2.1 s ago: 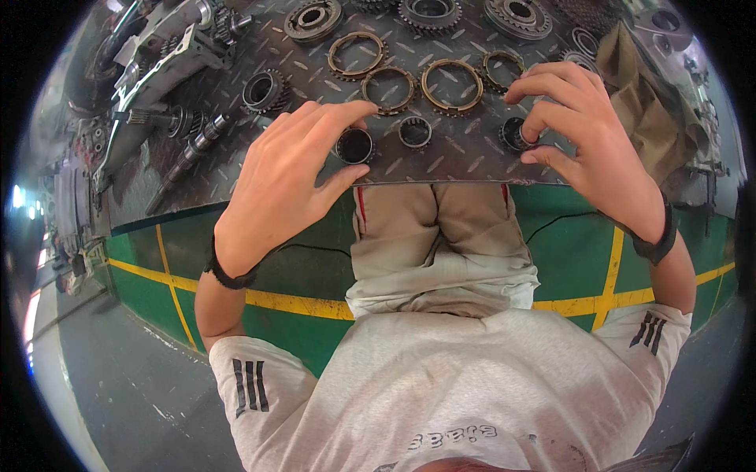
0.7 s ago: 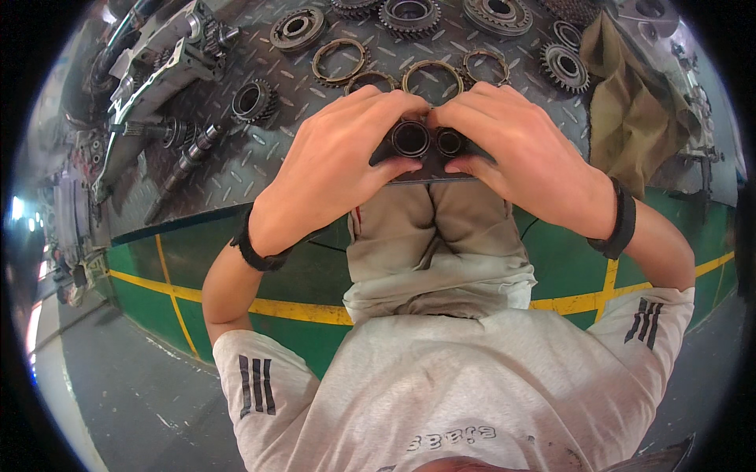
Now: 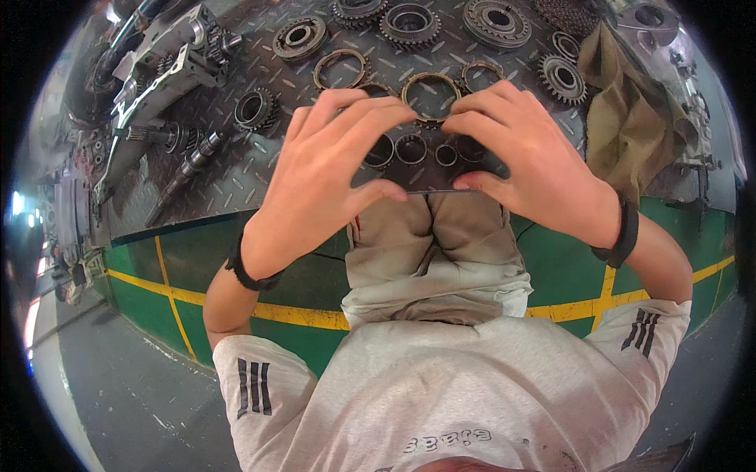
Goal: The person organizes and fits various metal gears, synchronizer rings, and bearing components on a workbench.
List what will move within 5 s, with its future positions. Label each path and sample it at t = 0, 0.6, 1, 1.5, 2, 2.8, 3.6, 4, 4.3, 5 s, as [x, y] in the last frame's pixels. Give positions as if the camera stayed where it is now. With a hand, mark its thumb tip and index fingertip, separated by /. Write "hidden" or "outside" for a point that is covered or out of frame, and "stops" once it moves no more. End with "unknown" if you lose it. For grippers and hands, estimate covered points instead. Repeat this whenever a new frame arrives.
small needle roller bearing: [411, 149] [368, 152] [368, 158] [368, 158] [335, 158] [387, 151] [399, 153] hidden hidden hidden
large needle roller bearing: [378, 150] [378, 150] [368, 159] [387, 145] [388, 155] [387, 153] [401, 156] [362, 142] [381, 63] outside
dark needle roller bearing: [471, 147] [471, 147] [472, 152] [453, 145] [445, 157] [445, 154] [465, 154] [472, 37] outside hidden
small steel bushing: [446, 155] [474, 141] [472, 151] [488, 151] [493, 146] [447, 151] hidden hidden hidden hidden
left hand: [394, 184]/[404, 116] [369, 173]/[374, 124] [367, 184]/[378, 127] [383, 168]/[394, 113] [337, 173]/[341, 138] [384, 174]/[395, 130] [394, 179]/[396, 159] [348, 172]/[350, 150] outside outside
right hand: [466, 172]/[456, 132] [482, 155]/[469, 114] [483, 172]/[469, 130] [473, 163]/[451, 120] [492, 166]/[485, 128] [454, 174]/[460, 154] [474, 177]/[474, 162] [487, 141]/[485, 126] outside outside

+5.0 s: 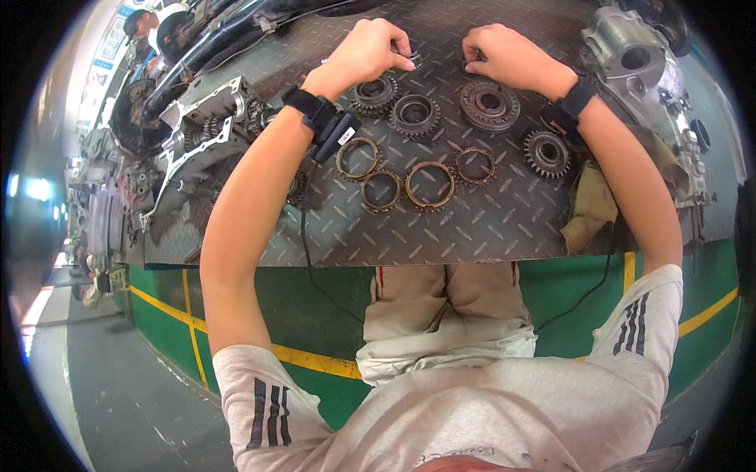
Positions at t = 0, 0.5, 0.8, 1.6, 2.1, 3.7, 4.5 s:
left hand: [410, 66]/[400, 53] [425, 75]/[420, 66] [422, 76]/[414, 64] [351, 79]/[344, 75] [338, 93]/[324, 80] [316, 133]/[312, 122] [313, 140]/[315, 119]
right hand: [473, 67]/[476, 57] [487, 60]/[490, 53] [480, 68]/[483, 60] [509, 57]/[515, 52] [497, 45]/[504, 33] [470, 87]/[493, 84] [519, 60]/[523, 57]

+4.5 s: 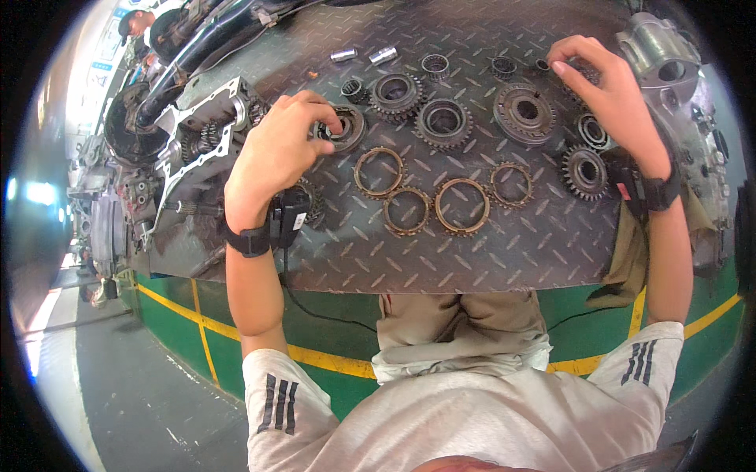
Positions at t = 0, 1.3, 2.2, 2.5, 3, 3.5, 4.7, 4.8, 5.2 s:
small synchronizer sleeve ring: [339, 127] [347, 141] [385, 186] [441, 264] [427, 192] [461, 206] [465, 205] stops
small splined synchronizer hub: [338, 126] [346, 139] [384, 182] [440, 263] [426, 191] [460, 205] [466, 205] [470, 205] [476, 206]
left hand: [327, 149]/[328, 124] [342, 173]/[335, 143] [365, 232]/[360, 184] [424, 304]/[430, 267] [422, 230]/[420, 199] [449, 245]/[451, 210] [445, 231]/[470, 161] [446, 231]/[474, 152] [442, 233]/[473, 164]
right hand: [559, 65]/[563, 61] [559, 82]/[565, 76] [535, 212]/[515, 197] [509, 252]/[475, 229] [494, 191]/[468, 170] [507, 214]/[493, 188] [508, 238]/[482, 207] [508, 240]/[485, 208] [505, 245]/[488, 205]

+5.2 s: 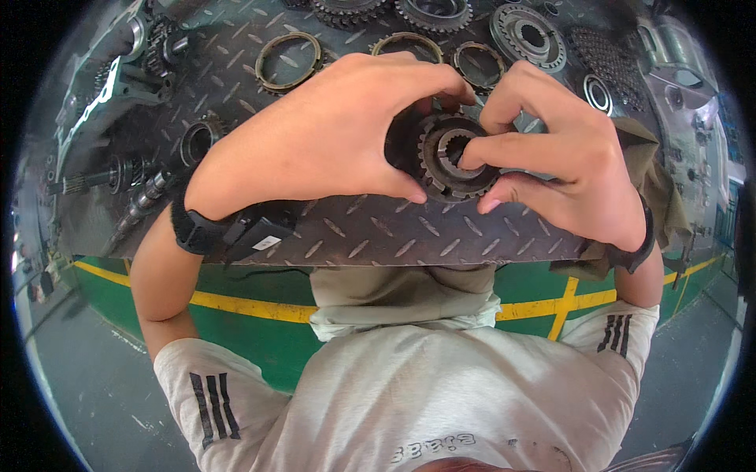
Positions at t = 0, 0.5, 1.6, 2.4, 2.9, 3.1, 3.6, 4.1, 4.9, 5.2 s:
small splined synchronizer hub: [458, 156] [502, 142] [503, 162] [462, 160] [451, 167] [453, 150] [453, 159] [471, 184] [467, 171] [451, 155]
left hand: [404, 185]/[461, 101] [390, 189]/[447, 104] [386, 195]/[447, 111] [405, 200]/[448, 115] [392, 182]/[445, 109] [397, 176]/[439, 103] [393, 181]/[437, 111] [408, 196]/[453, 112] [409, 201]/[451, 113] [406, 196]/[432, 107]
right hand: [492, 212]/[480, 160] [515, 196]/[528, 143] [516, 207]/[517, 143] [480, 206]/[454, 136] [497, 203]/[460, 144] [485, 185]/[450, 119] [494, 196]/[458, 146] [500, 193]/[497, 172] [494, 199]/[460, 146] [488, 183]/[434, 137]

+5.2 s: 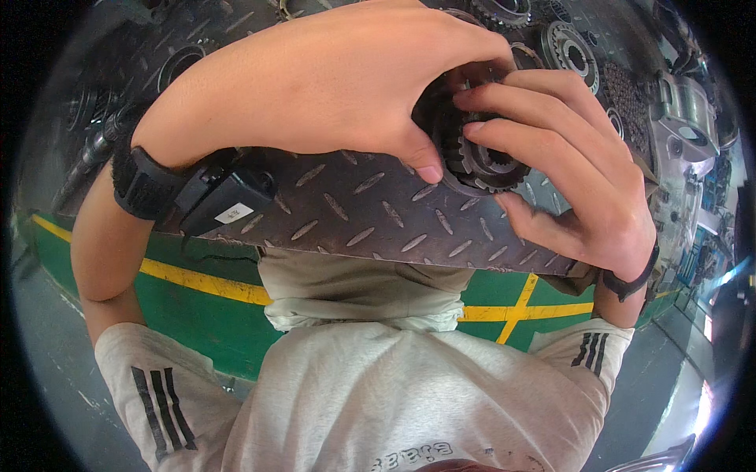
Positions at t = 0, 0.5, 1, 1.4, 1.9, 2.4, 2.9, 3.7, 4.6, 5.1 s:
small synchronizer sleeve ring: [476, 146] [476, 147] [471, 145] [456, 151] [439, 139] outside outside outside outside outside
small splined synchronizer hub: [490, 150] [483, 150] [472, 145] [458, 151] [442, 137] outside outside outside outside outside
large synchronizer sleeve ring: [571, 58] [571, 58] [571, 58] [571, 58] [571, 58] [570, 57] [550, 59] [559, 62] [595, 102] [568, 205]
large splined synchronizer hub: [574, 55] [574, 55] [574, 55] [574, 55] [574, 55] [571, 53] [548, 55] [554, 57] [584, 91] [519, 192]
left hand: [438, 184]/[480, 93] [438, 186]/[473, 97] [429, 187]/[472, 102] [399, 165]/[483, 139] [404, 172]/[453, 147] outside outside outside outside [395, 126]/[421, 70]
right hand: [515, 188]/[485, 126] [514, 189]/[482, 136] [532, 182]/[506, 126] [646, 110]/[643, 80] [623, 72]/[620, 59] [573, 70]/[579, 53] [534, 80]/[559, 58] [543, 87]/[563, 64] [576, 134]/[599, 111] [545, 237]/[585, 213]

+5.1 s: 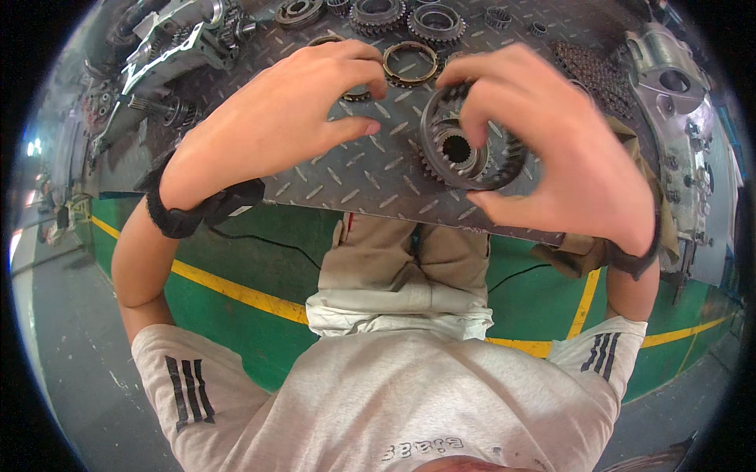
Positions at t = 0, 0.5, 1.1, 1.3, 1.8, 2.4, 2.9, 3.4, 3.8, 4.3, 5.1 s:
large synchronizer sleeve ring: [475, 135] [371, 218] [409, 139] [409, 138] [413, 127] [415, 134] [414, 134] [403, 128] [394, 124] [387, 126] [401, 130]
large splined synchronizer hub: [455, 149] [455, 149] [455, 149] [481, 120] [490, 122] [498, 129] [494, 121] [437, 132] [422, 127] stops
left hand: [365, 120]/[377, 84] [325, 122]/[368, 73] [387, 178]/[436, 98] [382, 171]/[442, 98] [374, 165]/[444, 89] [363, 159]/[429, 98] [375, 173]/[431, 97] [375, 158]/[431, 80] [360, 171]/[431, 87] [361, 159]/[419, 53] [368, 154]/[420, 75]
right hand: [491, 182]/[495, 138] [391, 241]/[367, 207] [512, 159]/[482, 83] [513, 160]/[468, 86] [520, 177]/[486, 87] [522, 168]/[495, 81] [509, 162]/[487, 85] [472, 169]/[424, 90] [453, 152]/[399, 82] [454, 166]/[409, 96] [447, 162]/[415, 85]

